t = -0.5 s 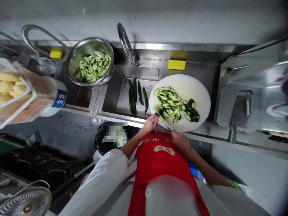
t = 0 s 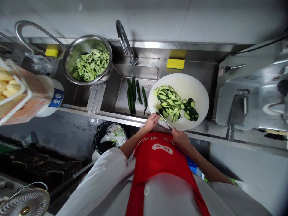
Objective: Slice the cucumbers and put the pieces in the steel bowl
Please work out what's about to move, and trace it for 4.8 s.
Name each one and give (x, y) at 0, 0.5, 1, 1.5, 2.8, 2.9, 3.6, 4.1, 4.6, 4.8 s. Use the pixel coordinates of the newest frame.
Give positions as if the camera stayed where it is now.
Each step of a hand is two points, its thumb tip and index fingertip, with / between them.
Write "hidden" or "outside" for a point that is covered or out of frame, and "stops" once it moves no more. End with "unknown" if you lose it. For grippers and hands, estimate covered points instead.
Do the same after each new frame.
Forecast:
steel cleaver: (165, 120) (164, 120) (164, 120) (166, 119) (167, 123) (166, 119) (171, 116) (171, 121) stops
cucumber chunk: hidden hidden hidden hidden (194, 91) (182, 83) (159, 115) (165, 118) stops
left hand: (159, 119)/(161, 118) (159, 119)/(161, 118) (158, 119)/(161, 118) (161, 116)/(163, 115) (195, 94)/(195, 90) (184, 87)/(182, 82) (162, 117)/(157, 114) (165, 118)/(167, 118) stops
right hand: (173, 134)/(174, 133) (173, 133)/(174, 134) (172, 133)/(174, 135) (174, 131)/(175, 131) (176, 136)/(176, 134) (178, 133)/(177, 133) (181, 128)/(182, 129) (181, 135)/(180, 133) (177, 135)/(178, 133) (177, 134)/(178, 133)

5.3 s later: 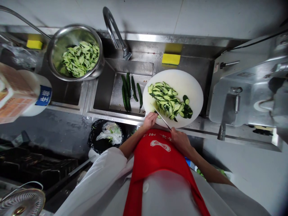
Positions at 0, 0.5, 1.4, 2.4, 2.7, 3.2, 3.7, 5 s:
steel cleaver: (163, 119) (162, 117) (163, 118) (162, 114) (160, 113) (161, 114) stops
left hand: (157, 117)/(159, 116) (156, 118)/(159, 116) (156, 118)/(159, 117) (155, 118)/(157, 117) (155, 118)/(156, 117) (156, 118)/(157, 117) (155, 118)/(157, 117) (164, 90)/(161, 87)
right hand: (171, 132)/(171, 131) (170, 131)/(171, 131) (171, 132)/(172, 133) (170, 129)/(172, 130) (168, 128)/(170, 129) (169, 127)/(171, 129) (168, 127)/(170, 129) (174, 128)/(174, 128)

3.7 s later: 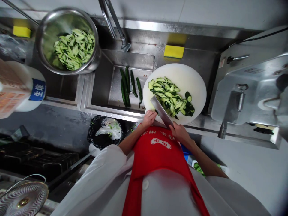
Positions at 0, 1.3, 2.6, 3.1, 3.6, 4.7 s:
cucumber chunk: hidden (159, 86) (155, 110) (154, 110) (153, 110) (153, 112)
left hand: (156, 115)/(158, 114) (167, 87)/(163, 83) (155, 113)/(157, 111) (154, 113)/(157, 111) stops
right hand: (169, 125)/(171, 127) (175, 126)/(175, 125) (169, 126)/(168, 122) (166, 123)/(167, 121) (167, 125)/(168, 124) (168, 126)/(169, 126)

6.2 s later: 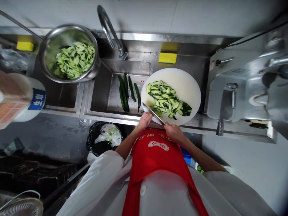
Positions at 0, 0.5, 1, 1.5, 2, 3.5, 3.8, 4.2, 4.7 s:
steel cleaver: (154, 115) (156, 119) (165, 117) (162, 117) (160, 118) stops
cucumber chunk: hidden (187, 109) (163, 103) (154, 112) (154, 112) (153, 112) stops
left hand: (152, 118)/(154, 117) (185, 113)/(187, 115) (166, 106)/(162, 98) (154, 114)/(155, 114) (154, 114)/(156, 113) (151, 115)/(153, 113) stops
right hand: (165, 126)/(167, 127) (167, 132)/(167, 129) (174, 127)/(174, 127) (173, 131)/(173, 131) (171, 132)/(171, 131) stops

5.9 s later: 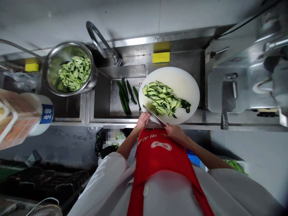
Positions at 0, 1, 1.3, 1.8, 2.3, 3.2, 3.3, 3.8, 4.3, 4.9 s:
steel cleaver: (155, 116) (160, 118) (162, 118) (161, 113) (161, 114) (159, 117) (157, 116) stops
cucumber chunk: hidden (187, 90) (179, 84) (170, 90) (163, 86) (151, 113) stops
left hand: (151, 117)/(153, 115) (190, 94)/(188, 91) (184, 85)/(178, 83) (177, 91)/(172, 88) (165, 87)/(165, 83) (152, 112)/(154, 113) stops

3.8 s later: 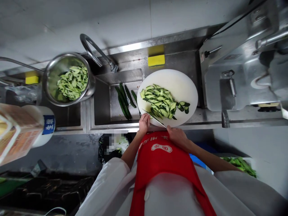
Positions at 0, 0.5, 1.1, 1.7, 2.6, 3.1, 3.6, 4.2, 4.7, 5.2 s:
steel cleaver: (155, 119) (155, 120) (155, 120) (155, 120) (158, 121) (162, 125) (159, 123) (160, 119) (160, 119) (163, 126)
cucumber chunk: hidden hidden hidden hidden hidden hidden (185, 96) (152, 117) (154, 119) (153, 121)
left hand: (150, 117)/(151, 117) (149, 117)/(151, 117) (149, 118)/(151, 117) (148, 119)/(151, 117) (148, 119)/(150, 117) (168, 99)/(169, 98) (186, 98)/(185, 97) (154, 113)/(151, 115) (154, 120)/(155, 120) (153, 120)/(155, 122)
right hand: (171, 132)/(169, 131) (169, 132)/(169, 131) (170, 133)/(169, 131) (170, 133)/(169, 131) (170, 133)/(170, 132) (173, 135)/(172, 133) (172, 136)/(170, 132) (172, 129)/(172, 127) (171, 130)/(171, 129) (181, 139)/(177, 137)

